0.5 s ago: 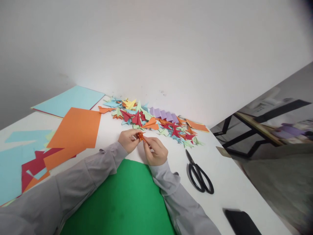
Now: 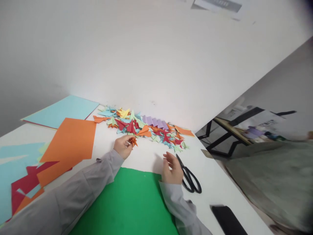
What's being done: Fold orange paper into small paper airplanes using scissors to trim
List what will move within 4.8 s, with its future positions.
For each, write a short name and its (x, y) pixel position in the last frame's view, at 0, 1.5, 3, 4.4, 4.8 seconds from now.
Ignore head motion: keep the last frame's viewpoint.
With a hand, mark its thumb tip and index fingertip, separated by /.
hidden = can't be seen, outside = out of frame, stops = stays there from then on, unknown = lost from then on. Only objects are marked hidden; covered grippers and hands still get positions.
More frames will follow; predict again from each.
black scissors: (186, 173) (149, 173) (147, 173) stops
right hand: (167, 158)/(168, 151) (148, 163)/(137, 163) (141, 166)/(136, 166) (141, 166)/(136, 168) (141, 165)/(136, 169)

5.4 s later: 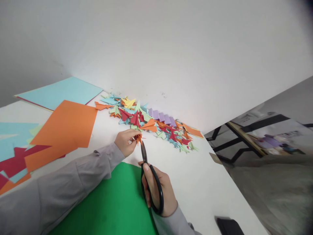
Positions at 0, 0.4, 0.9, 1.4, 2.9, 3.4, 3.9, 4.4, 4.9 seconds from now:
black scissors: (148, 175) (148, 175) (149, 176) (148, 176) (153, 180) (150, 180) stops
right hand: (143, 163)/(136, 168) (143, 163)/(138, 175) (143, 163)/(138, 176) (143, 164)/(140, 179) (160, 169)/(140, 163) (153, 167)/(137, 165) (148, 168)/(134, 166) stops

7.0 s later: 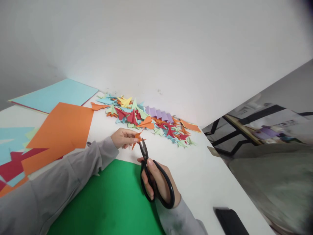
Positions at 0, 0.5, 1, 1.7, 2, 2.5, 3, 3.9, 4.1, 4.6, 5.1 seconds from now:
black scissors: (152, 171) (154, 173) (154, 173) (153, 173) (152, 173) (153, 174) (152, 175) (153, 176) (153, 174) (168, 152) (172, 157)
small orange paper airplane: (138, 138) (135, 139) (136, 138) (135, 138) (135, 138) (135, 138) (135, 139) (135, 139) (134, 136) (131, 131) (133, 129)
left hand: (140, 141)/(141, 138) (137, 143)/(140, 138) (138, 141)/(134, 137) (137, 142)/(133, 137) (136, 142)/(132, 137) (136, 142)/(133, 137) (136, 143)/(132, 137) (135, 143)/(132, 138) (135, 139)/(132, 135) (135, 127)/(130, 127) (134, 126)/(132, 127)
right hand: (147, 157)/(135, 162) (151, 159)/(135, 161) (150, 159)/(135, 162) (147, 161)/(136, 165) (147, 161)/(136, 166) (145, 161)/(135, 168) (145, 161)/(136, 169) (144, 163)/(137, 170) (147, 160)/(138, 167) (166, 158)/(170, 149) (170, 156)/(172, 152)

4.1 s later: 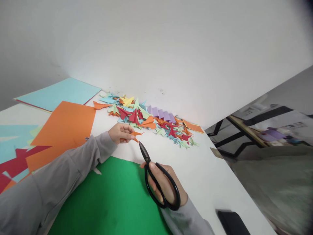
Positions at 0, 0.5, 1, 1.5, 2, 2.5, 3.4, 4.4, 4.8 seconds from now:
black scissors: (155, 174) (170, 152) (174, 157) (179, 159) (182, 161) stops
small orange paper airplane: (135, 135) (133, 130) (135, 129) (135, 127) (135, 132) (140, 136) (139, 138) (136, 139) (135, 138)
left hand: (137, 138)/(133, 134) (137, 126)/(132, 126) (135, 125)/(133, 126) (138, 132)/(135, 127) (141, 135)/(135, 130) (144, 141)/(139, 138) (143, 139)/(139, 137) (140, 139)/(142, 139) (140, 138)/(141, 140)
right hand: (149, 160)/(139, 166) (167, 158)/(172, 149) (171, 156)/(174, 152) (178, 155)/(178, 153) (140, 132)/(138, 130) (142, 135)/(141, 134) (143, 138)/(142, 137) (143, 138)/(141, 141) (141, 139)/(141, 141)

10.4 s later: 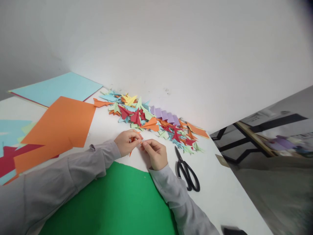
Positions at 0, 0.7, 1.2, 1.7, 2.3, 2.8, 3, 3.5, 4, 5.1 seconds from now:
small orange paper airplane: (134, 140) (135, 141) (135, 141) (136, 141) (135, 140) (137, 141) (137, 141) (136, 142) (140, 141) (144, 139)
left hand: (140, 140)/(142, 143) (140, 140)/(141, 143) (139, 142)/(141, 143) (140, 142)/(143, 141) (141, 141)/(142, 139) (140, 144)/(143, 141) (141, 144)/(143, 141) (140, 145)/(143, 140) (141, 140)/(141, 124) (141, 130)/(138, 131)
right hand: (142, 142)/(141, 146) (142, 143)/(139, 142) (143, 143)/(140, 143) (143, 144)/(140, 141) (146, 139)/(143, 141) (142, 141)/(142, 143) (142, 142)/(143, 144) (143, 140)/(141, 144) (147, 139)/(145, 141) (151, 140)/(150, 138)

